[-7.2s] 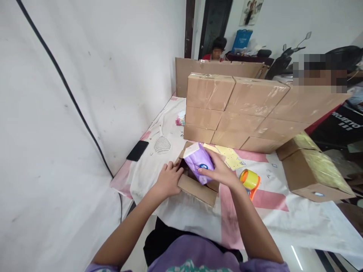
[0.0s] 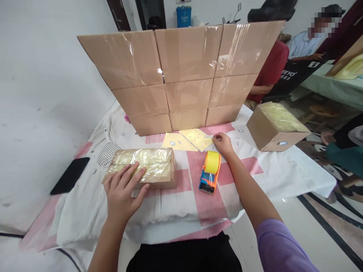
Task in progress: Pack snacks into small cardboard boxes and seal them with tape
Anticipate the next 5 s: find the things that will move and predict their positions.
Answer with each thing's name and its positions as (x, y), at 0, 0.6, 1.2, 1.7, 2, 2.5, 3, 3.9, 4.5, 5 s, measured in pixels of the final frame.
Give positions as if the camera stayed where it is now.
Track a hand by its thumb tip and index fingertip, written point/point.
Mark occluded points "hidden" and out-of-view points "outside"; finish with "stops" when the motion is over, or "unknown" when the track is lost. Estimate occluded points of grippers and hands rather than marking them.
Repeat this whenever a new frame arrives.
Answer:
small white sticker: hidden hidden (215, 141) (211, 138) (212, 140) (190, 157) (176, 167) hidden hidden hidden
right hand: (214, 139)/(213, 137) (214, 137)/(213, 138) (216, 134)/(215, 137) (214, 136)/(214, 138) (212, 133)/(214, 136) (195, 156)/(195, 160) (178, 165)/(181, 165) (177, 164)/(181, 175) (177, 164)/(178, 174) (177, 164)/(176, 175)

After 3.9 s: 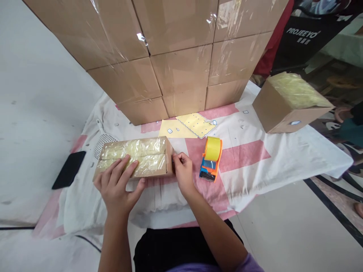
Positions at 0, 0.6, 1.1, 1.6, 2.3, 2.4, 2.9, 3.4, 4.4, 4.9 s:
small cardboard box with taped flaps: (135, 159) (134, 158) (132, 162) (132, 163) (132, 160) (132, 161) (132, 161) (132, 162) hidden (126, 165)
right hand: (174, 154)/(179, 164) (174, 153)/(176, 164) (174, 153)/(175, 164) (176, 156)/(177, 167) (177, 160)/(171, 165) (177, 160)/(172, 165) (176, 161)/(172, 164) (175, 160)/(171, 166) (174, 160)/(171, 163) (170, 166)/(164, 164)

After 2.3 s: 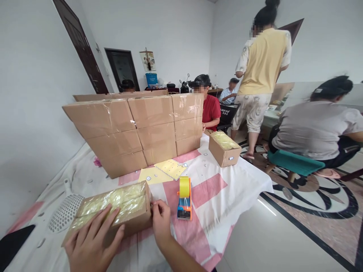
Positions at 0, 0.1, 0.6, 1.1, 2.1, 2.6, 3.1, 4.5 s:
small cardboard box with taped flaps: (111, 212) (111, 212) (111, 212) (111, 213) hidden (104, 218) (173, 170) (210, 138)
right hand: (155, 202)/(150, 210) (155, 202)/(150, 210) (154, 203)/(151, 209) (152, 204)/(149, 212) (152, 204)/(149, 209) (148, 209)/(142, 209) (212, 201)/(211, 186) (163, 150)/(165, 152)

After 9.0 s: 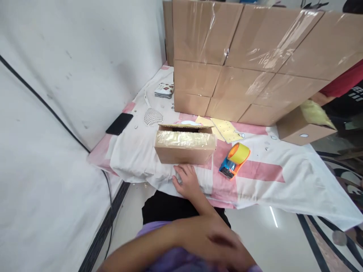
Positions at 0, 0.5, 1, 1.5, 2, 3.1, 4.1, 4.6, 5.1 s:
small cardboard box with taped flaps: (185, 144) (185, 144) (186, 148) (194, 150) (201, 149) (203, 153) (207, 165) stops
white, teal and pink soft packet: (188, 123) (188, 123) (188, 123) (188, 123) hidden hidden (193, 147) (202, 159) (205, 160)
right hand: (174, 176)/(172, 168) (197, 176)/(193, 171) (210, 146)/(206, 138) (208, 148)/(197, 145) (229, 159)/(228, 161) (234, 171)/(240, 164) (213, 190)/(208, 179) (210, 188)/(210, 183) (212, 193)/(212, 180)

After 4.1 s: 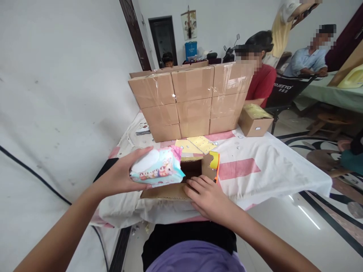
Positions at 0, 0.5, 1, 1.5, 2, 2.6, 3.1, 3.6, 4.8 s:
orange and blue tape dispenser with yellow roll: (214, 162) (214, 162) (214, 162) (214, 162) (214, 162) (214, 162) (214, 162) (214, 162) (212, 176)
small cardboard box with taped flaps: (180, 178) (182, 181) (178, 180) (174, 175) (174, 169) (173, 174) (173, 170) (175, 168) (171, 163)
white, teal and pink soft packet: (158, 167) (170, 174) (181, 175) (172, 170) (172, 170) (172, 170) (172, 170) hidden hidden
left hand: (150, 185)/(153, 149) (161, 186)/(169, 156) (177, 180)/(182, 170) (145, 195)/(149, 172) (152, 161)/(158, 155) (150, 190)/(153, 167) (152, 186)/(152, 166) (152, 170)/(145, 157) (190, 176)/(190, 170)
right hand: (191, 198)/(184, 190) (190, 199)/(189, 193) (191, 202)/(186, 189) (205, 179)/(197, 167) (203, 177)/(195, 170) (196, 185)/(188, 181) (192, 168)/(183, 155) (192, 162)/(196, 145) (217, 169)/(211, 169)

